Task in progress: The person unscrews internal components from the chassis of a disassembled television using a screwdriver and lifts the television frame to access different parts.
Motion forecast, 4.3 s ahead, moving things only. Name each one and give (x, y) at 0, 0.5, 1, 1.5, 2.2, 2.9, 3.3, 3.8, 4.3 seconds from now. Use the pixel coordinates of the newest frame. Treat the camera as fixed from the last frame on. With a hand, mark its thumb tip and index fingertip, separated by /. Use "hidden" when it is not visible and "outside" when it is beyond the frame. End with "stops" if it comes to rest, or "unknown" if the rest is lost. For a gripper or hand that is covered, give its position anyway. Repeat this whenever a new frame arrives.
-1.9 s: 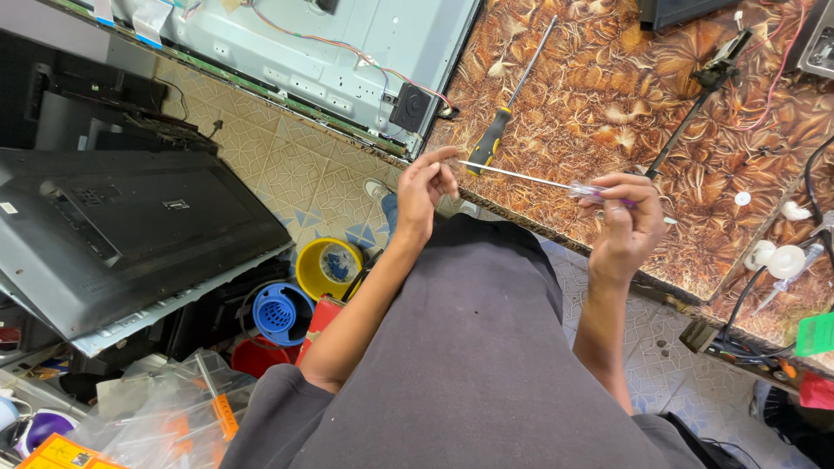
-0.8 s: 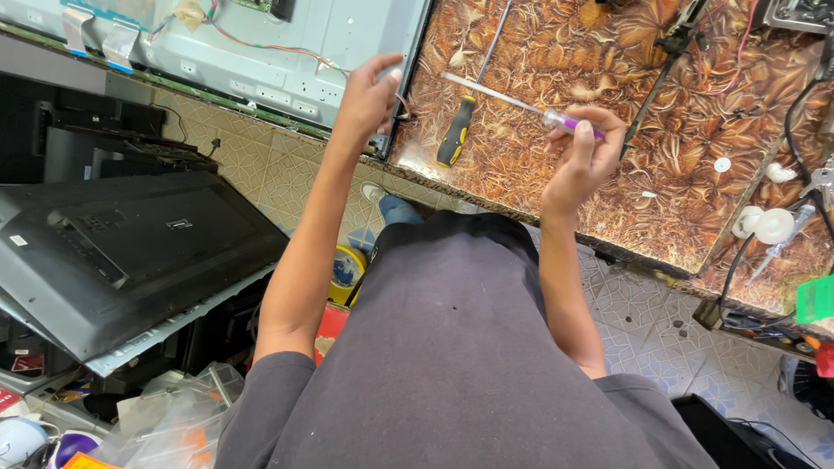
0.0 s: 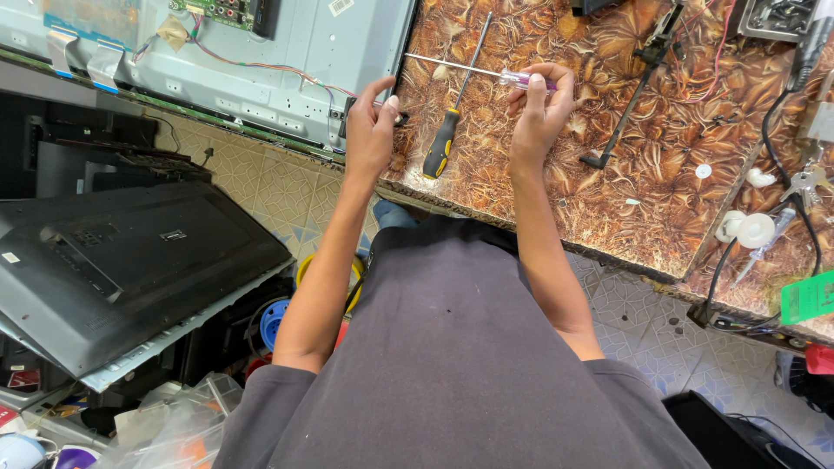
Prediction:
purple-handled screwdriver: (482, 70) (478, 75) (478, 69) (473, 73) (493, 75) (508, 71) (510, 71) (480, 71) (484, 68)
left hand: (394, 108)/(398, 89) (401, 77)/(401, 56) (389, 88)/(403, 77) (398, 51)/(402, 45) (459, 70)/(460, 71) (462, 73)/(463, 74) (462, 70)/(468, 66) (386, 28)/(395, 34) (368, 69)/(387, 75)
right hand: (537, 83)/(534, 78) (517, 99)/(508, 92) (540, 73)/(531, 62) (541, 77)/(525, 80) (540, 80)/(530, 69) (534, 76)/(533, 62) (539, 82)/(539, 60) (545, 80)/(538, 72) (534, 87)/(531, 76)

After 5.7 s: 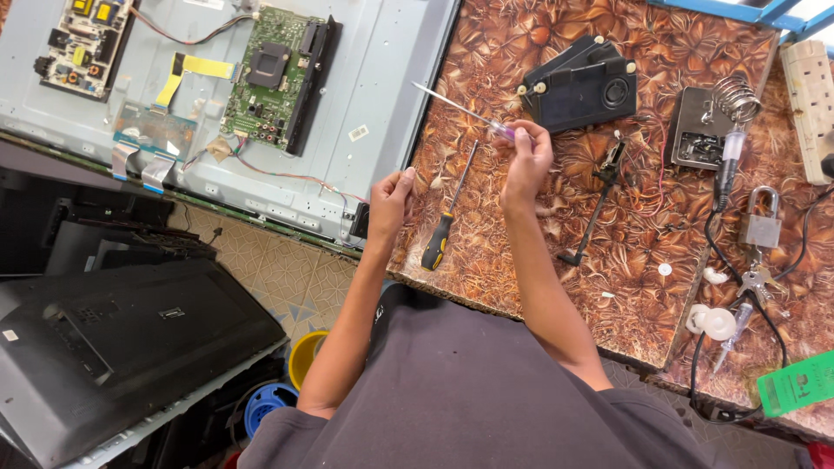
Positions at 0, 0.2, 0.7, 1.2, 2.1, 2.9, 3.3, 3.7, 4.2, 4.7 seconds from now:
purple-handled screwdriver: (469, 112) (484, 94) (493, 98) (488, 101) (492, 101) (494, 102) (493, 101) (492, 101) (488, 109) (510, 101)
left hand: (412, 174)/(417, 202) (431, 174)/(429, 187) (427, 154)/(427, 146) (431, 105)/(429, 90) (436, 94)/(438, 82) (431, 98)/(436, 87) (430, 98)/(435, 86) (432, 97)/(437, 85) (433, 98)/(438, 83) (429, 97)/(431, 86)
right hand: (521, 140)/(518, 133) (525, 125)/(522, 116) (550, 104)/(544, 108) (545, 107)/(537, 110) (532, 112)/(522, 108) (536, 120)/(532, 104) (531, 122)/(530, 104) (533, 114)/(530, 103) (541, 106)/(530, 102) (541, 111)/(540, 93)

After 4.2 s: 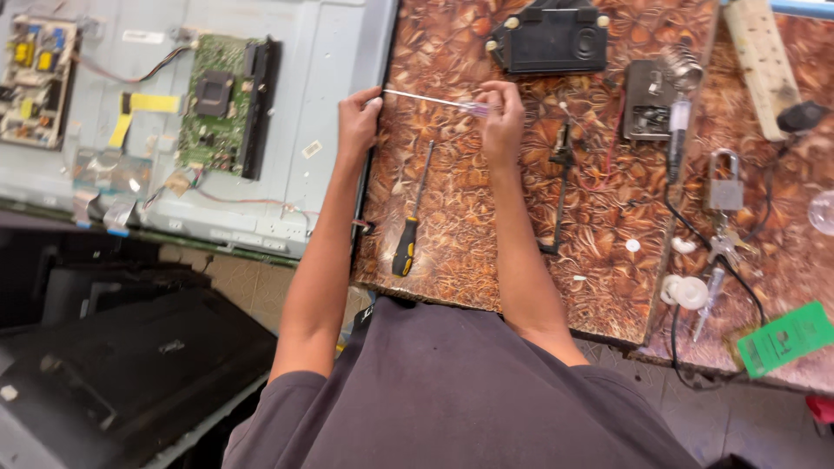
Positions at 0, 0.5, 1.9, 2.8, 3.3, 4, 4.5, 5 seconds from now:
purple-handled screwdriver: (439, 102) (459, 90) (452, 90) (452, 91) (470, 102) (486, 101) (482, 104) (476, 59)
left hand: (385, 97)/(388, 81) (382, 96)/(384, 85) (384, 103)/(386, 88) (378, 98)/(386, 93) (387, 91)/(382, 124) (373, 122)/(384, 144) (402, 151)/(406, 181) (401, 181)/(411, 205)
right hand: (493, 91)/(481, 89) (492, 96)/(489, 78) (496, 99)/(492, 93) (499, 98)/(496, 95) (516, 104)/(509, 91) (525, 100)/(520, 94) (517, 97)/(515, 91) (511, 76)/(511, 67)

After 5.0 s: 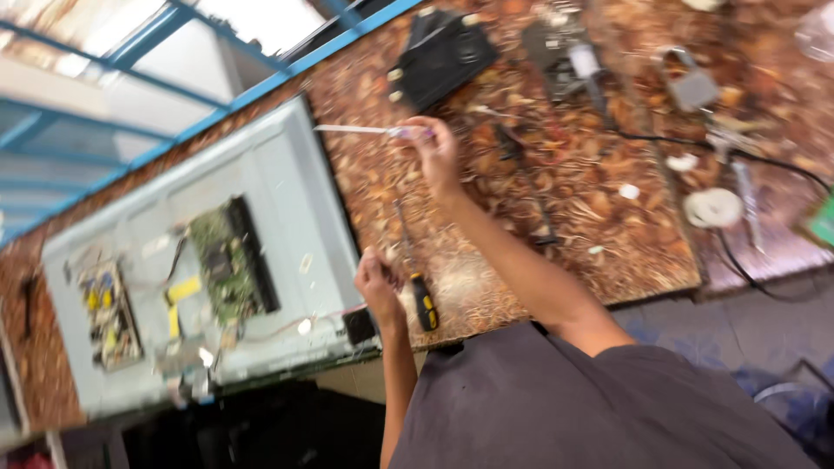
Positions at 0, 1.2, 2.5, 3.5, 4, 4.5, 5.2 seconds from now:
purple-handled screwdriver: (374, 130) (342, 75) (340, 79) (346, 86) (340, 84) stops
black speaker box with cream grommets: (446, 63) (467, 39) (453, 35) (467, 21) stops
left hand: (372, 259)/(392, 274) (372, 263)/(384, 257) (374, 270)/(385, 263) (387, 265)/(397, 259) (387, 270)/(399, 267) (334, 174)/(340, 175) (316, 117)/(314, 113)
right hand: (410, 126)/(407, 118) (379, 39)/(378, 26) (372, 36)/(365, 40) (367, 68)/(362, 65) (369, 24)/(364, 40) (366, 27)/(364, 47) (357, 29)/(361, 52)

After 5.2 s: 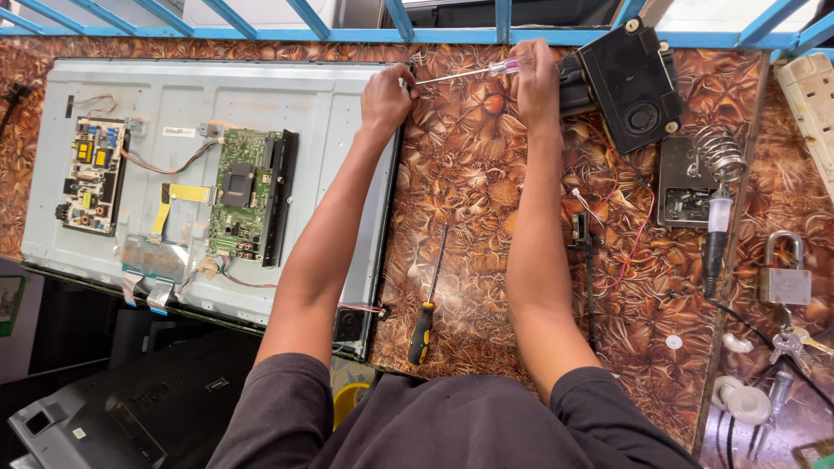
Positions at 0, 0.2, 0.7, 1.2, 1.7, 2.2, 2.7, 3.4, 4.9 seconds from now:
purple-handled screwdriver: (469, 73) (468, 77) (476, 70) (470, 81) (476, 70) (486, 62) (480, 63) (372, 180) (172, 182)
left hand: (417, 92)/(418, 87) (387, 91)/(416, 81) (390, 92)/(415, 81) (392, 93)/(414, 81) (393, 95)/(413, 81) (401, 49)/(417, 76) (405, 98)/(391, 130) (237, 296)/(242, 273) (41, 297)/(49, 283)
right hand: (521, 36)/(507, 58) (525, 62)/(510, 57) (510, 62)/(511, 56) (521, 46)/(511, 57) (512, 64)/(512, 52) (529, 54)/(535, 44) (529, 49)/(534, 42) (435, 179)/(434, 171) (194, 197)/(192, 195)

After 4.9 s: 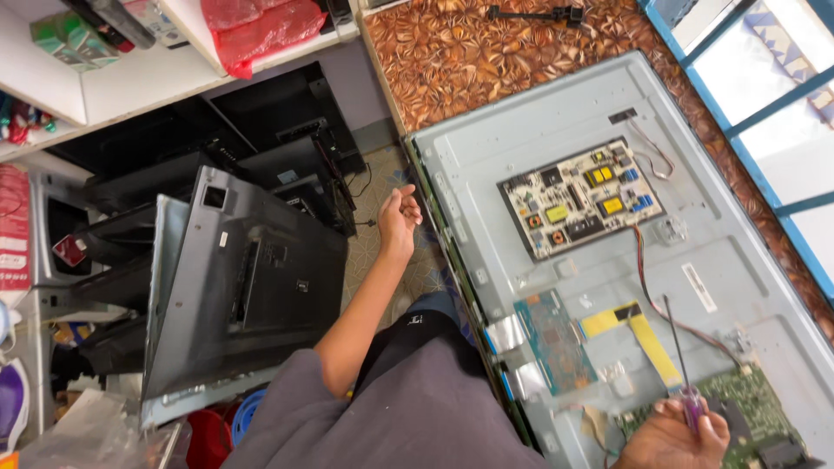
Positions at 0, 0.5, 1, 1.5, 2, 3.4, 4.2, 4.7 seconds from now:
purple-handled screwdriver: (683, 367) (626, 317) (580, 361) (559, 359) (533, 358) (499, 311) (516, 399) (525, 447)
left hand: (397, 196)/(415, 194) (489, 79)/(481, 101) outside outside outside outside unknown
right hand: (707, 430)/(707, 425) (618, 367)/(610, 360) (560, 394)/(555, 385) (529, 398)/(526, 389) (507, 394)/(489, 369) (457, 349)/(463, 352) unknown

